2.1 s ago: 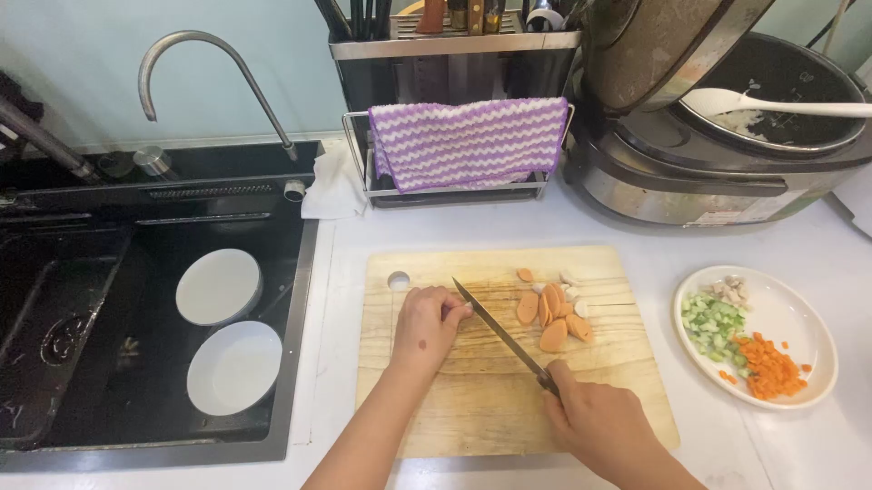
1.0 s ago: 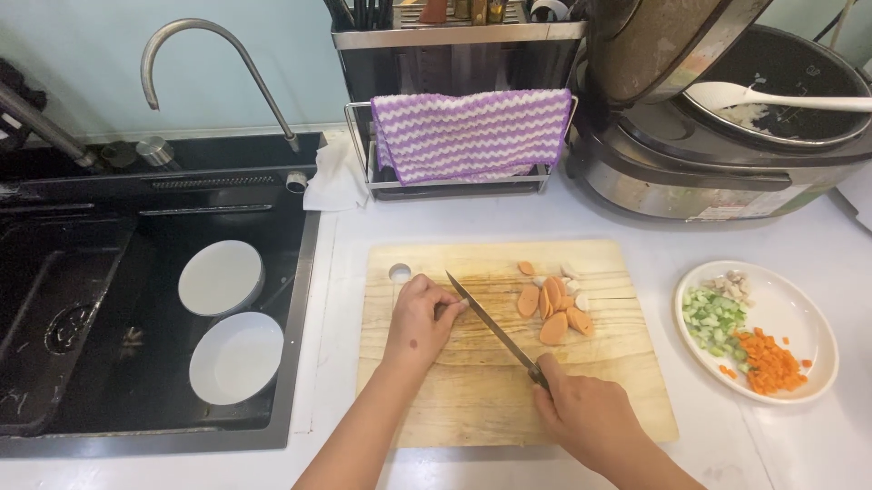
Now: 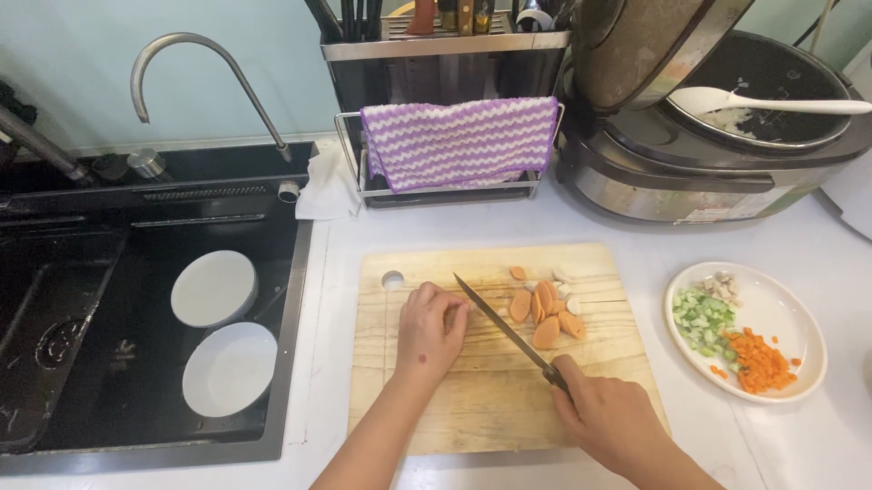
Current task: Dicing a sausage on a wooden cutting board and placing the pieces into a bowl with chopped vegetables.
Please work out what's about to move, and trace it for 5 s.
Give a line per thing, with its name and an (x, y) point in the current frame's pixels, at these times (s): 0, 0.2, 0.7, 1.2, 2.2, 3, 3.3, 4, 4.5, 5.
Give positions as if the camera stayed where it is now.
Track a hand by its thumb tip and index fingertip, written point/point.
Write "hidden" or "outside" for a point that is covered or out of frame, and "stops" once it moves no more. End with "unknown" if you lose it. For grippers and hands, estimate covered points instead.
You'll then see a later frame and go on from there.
kitchen knife with dark wooden handle: (519, 340) (524, 346) (536, 351) (534, 346) (517, 348) (519, 343) (507, 344) (534, 332) (551, 348) (544, 346)
pale sausage slice: (560, 275) (560, 275) (539, 250) (517, 223) (465, 306) (462, 305) (459, 310) (471, 302) hidden hidden
left hand: (466, 309)/(458, 309) (481, 301)/(463, 292) (531, 273)/(538, 263) (514, 230)/(514, 221) (466, 310)/(456, 310) (460, 309)/(453, 311) (461, 309)/(454, 313) (468, 295)/(459, 294) (507, 283)/(497, 278) (519, 266)/(516, 259)
right hand: (557, 393)/(563, 373) (568, 391)/(568, 362) (578, 397)/(578, 368) (565, 391)/(572, 375) (551, 395)/(559, 382) (553, 391)/(563, 373) (538, 390)/(550, 382) (575, 385)/(578, 358) (589, 389)/(592, 364) (585, 391)/(584, 364)

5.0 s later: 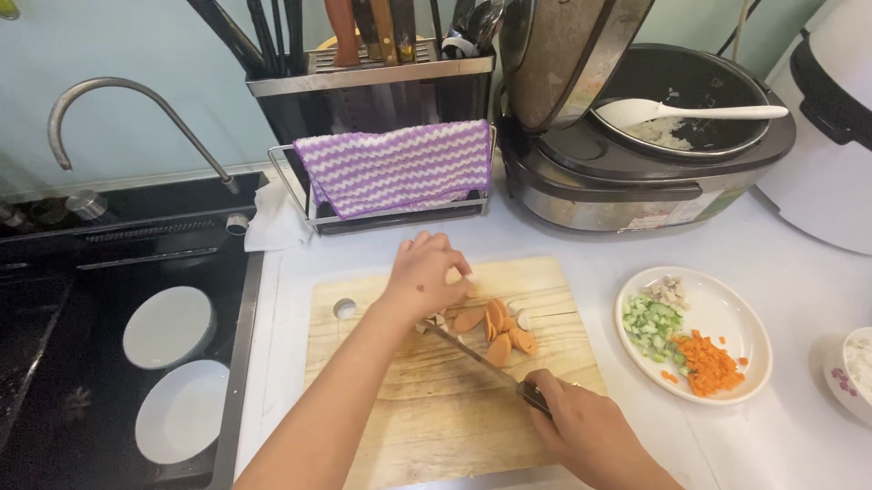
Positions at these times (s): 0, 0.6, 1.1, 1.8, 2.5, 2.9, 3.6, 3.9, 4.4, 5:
kitchen knife with dark wooden handle: (493, 367) (461, 363) (461, 376) (464, 375) (475, 367) (485, 368) (496, 370) (491, 369) (490, 372) (469, 369)
pale sausage slice: (470, 278) (404, 337) (401, 335) (398, 338) (412, 331) hidden hidden hidden hidden hidden
left hand: (465, 287)/(463, 281) (405, 348)/(396, 340) (403, 341)/(390, 342) (397, 342)/(386, 346) (410, 335)/(404, 336) (439, 319)/(424, 314) (507, 298)/(511, 293) (505, 304)/(508, 290) (506, 294)/(512, 295) (387, 306)/(382, 298)
right hand: (534, 412)/(533, 384) (494, 410)/(505, 393) (495, 418)/(503, 401) (496, 417)/(501, 397) (511, 412)/(517, 397) (518, 406)/(521, 380) (524, 403)/(526, 377) (520, 403)/(522, 377) (517, 405)/(520, 379) (507, 413)/(514, 395)

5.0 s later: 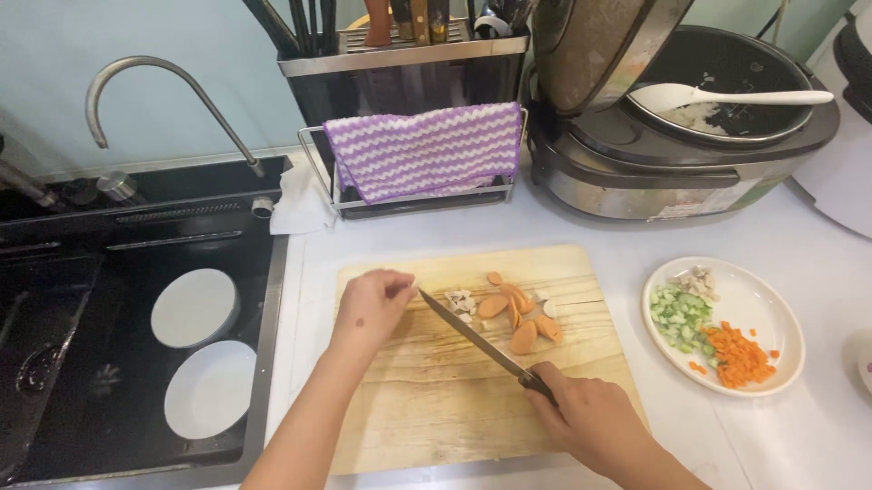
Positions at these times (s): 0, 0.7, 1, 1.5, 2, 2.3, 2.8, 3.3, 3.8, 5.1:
kitchen knife with dark wooden handle: (495, 353) (487, 339) (478, 351) (479, 353) (475, 354) (477, 361) (500, 343) (514, 351) (518, 353) (474, 350)
pale sausage slice: (413, 284) (431, 317) (430, 320) (430, 325) (427, 331) (427, 329) hidden hidden hidden hidden
left hand: (413, 288)/(408, 280) (434, 323)/(422, 323) (429, 326)/(423, 327) (427, 333)/(420, 334) (426, 334)/(419, 337) (427, 333)/(419, 338) (428, 309)/(422, 308) (466, 301)/(450, 293) (524, 297)/(523, 292) (424, 320)/(418, 322)
right hand: (533, 397)/(540, 380) (519, 385)/(533, 373) (511, 394)/(523, 385) (515, 394)/(527, 386) (512, 399)/(525, 387) (513, 403)/(527, 394) (543, 385)/(544, 359) (553, 390)/(551, 357) (554, 390)/(553, 360) (506, 395)/(517, 378)

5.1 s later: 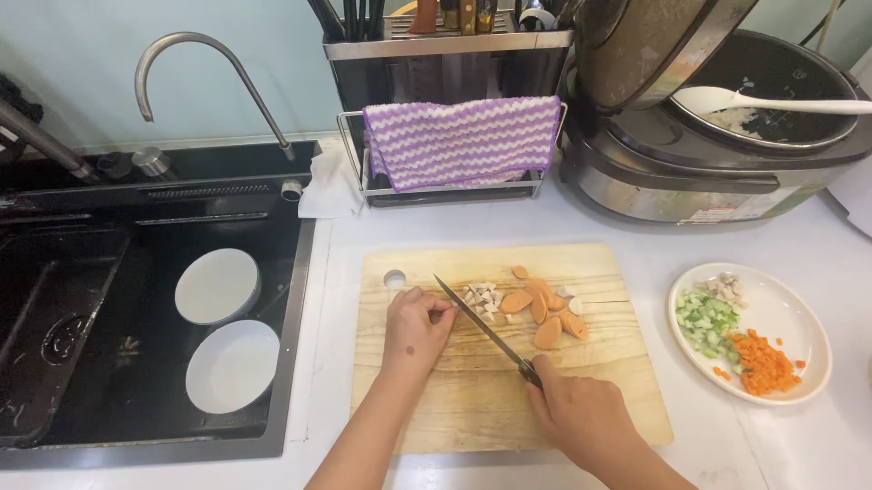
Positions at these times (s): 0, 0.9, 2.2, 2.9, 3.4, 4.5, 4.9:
kitchen knife with dark wooden handle: (500, 342) (507, 338) (539, 347) (555, 354) (523, 339) (504, 350) (508, 344)
pale sausage slice: (565, 291) (565, 291) (565, 291) (502, 298) (456, 303) (455, 313) (453, 315)
left hand: (451, 309)/(446, 311) (454, 310)/(442, 314) (489, 304)/(476, 300) (561, 291)/(566, 290) (452, 312)/(446, 301) (455, 318)/(442, 322) (453, 318)/(440, 322)
right hand: (532, 388)/(543, 372) (548, 388)/(556, 368) (590, 389)/(589, 360) (589, 391)/(588, 369) (562, 386)/(567, 369) (545, 398)/(556, 385) (552, 395)/(559, 376)

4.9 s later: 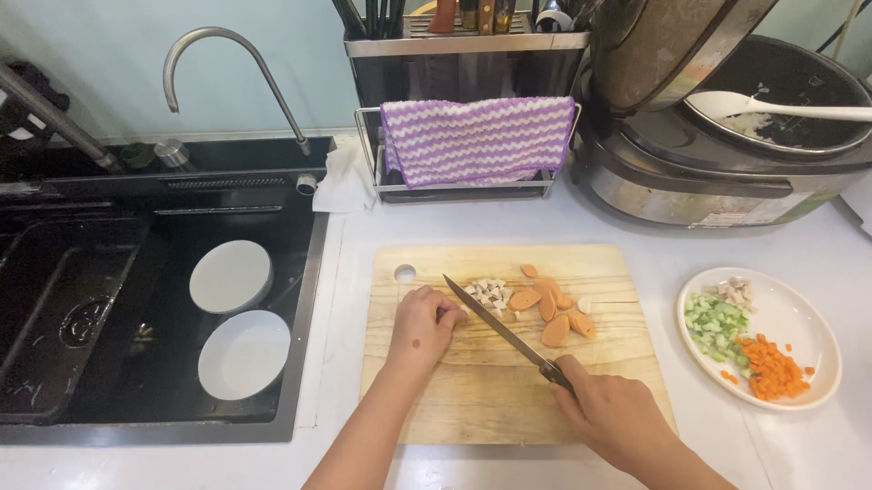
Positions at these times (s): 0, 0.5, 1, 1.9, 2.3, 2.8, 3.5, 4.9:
kitchen knife with dark wooden handle: (515, 340) (515, 348) (510, 344) (534, 342) (536, 349) (519, 359) (509, 343) (510, 343)
pale sausage slice: (585, 305) (585, 305) (585, 305) (585, 305) (585, 305) (507, 227) (465, 314) (462, 311)
left hand: (462, 313)/(449, 316) (461, 314)/(452, 317) (459, 314)/(450, 316) (490, 300)/(479, 296) (569, 293)/(585, 281) (508, 234)/(505, 223) (467, 316)/(450, 317) (460, 315)/(452, 316)
right hand: (558, 391)/(566, 373) (555, 394)/(568, 382) (550, 394)/(559, 372) (580, 383)/(582, 354) (584, 391)/(585, 365) (561, 397)/(567, 380) (544, 387)/(554, 373) (548, 388)/(558, 370)

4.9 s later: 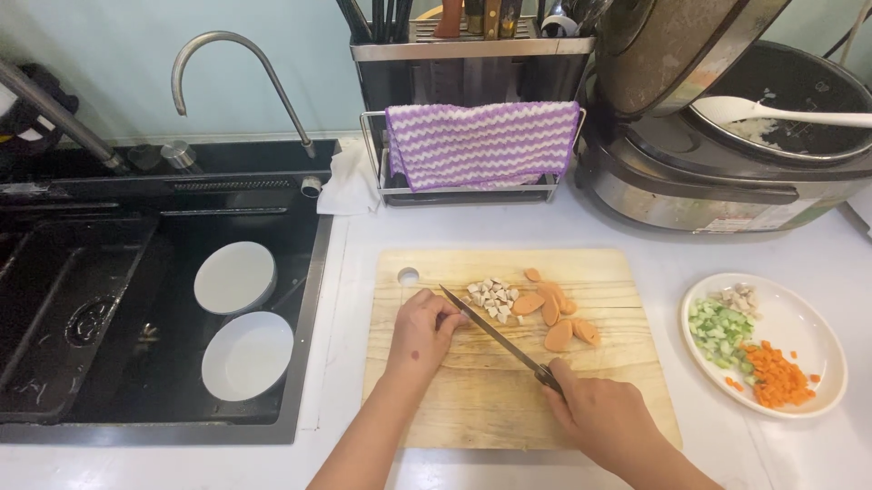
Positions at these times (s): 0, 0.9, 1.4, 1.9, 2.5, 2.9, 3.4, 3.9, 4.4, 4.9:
kitchen knife with dark wooden handle: (511, 347) (510, 351) (552, 345) (604, 328) (596, 310) (602, 317) stops
pile of diced pale sausage: (493, 298) (493, 298) (493, 298) (493, 298) (493, 309) (474, 308) (481, 298) (706, 262) (786, 282) (795, 296)
left hand: (461, 318)/(452, 319) (461, 318)/(452, 323) (501, 305)/(477, 292) (479, 282)/(472, 272) (505, 321)/(501, 299) (466, 334)/(455, 274) (476, 313)/(469, 284) (683, 274)/(684, 242) (758, 280)/(771, 261) (764, 271)/(794, 262)
right hand: (549, 393)/(559, 374) (547, 394)/(557, 379) (586, 381)/(594, 362) (639, 371)/(653, 353) (615, 345)/(635, 319) (489, 334)/(478, 272) (484, 312)/(476, 288) (690, 277)/(691, 248) (778, 297)/(781, 270) (820, 310)/(811, 297)

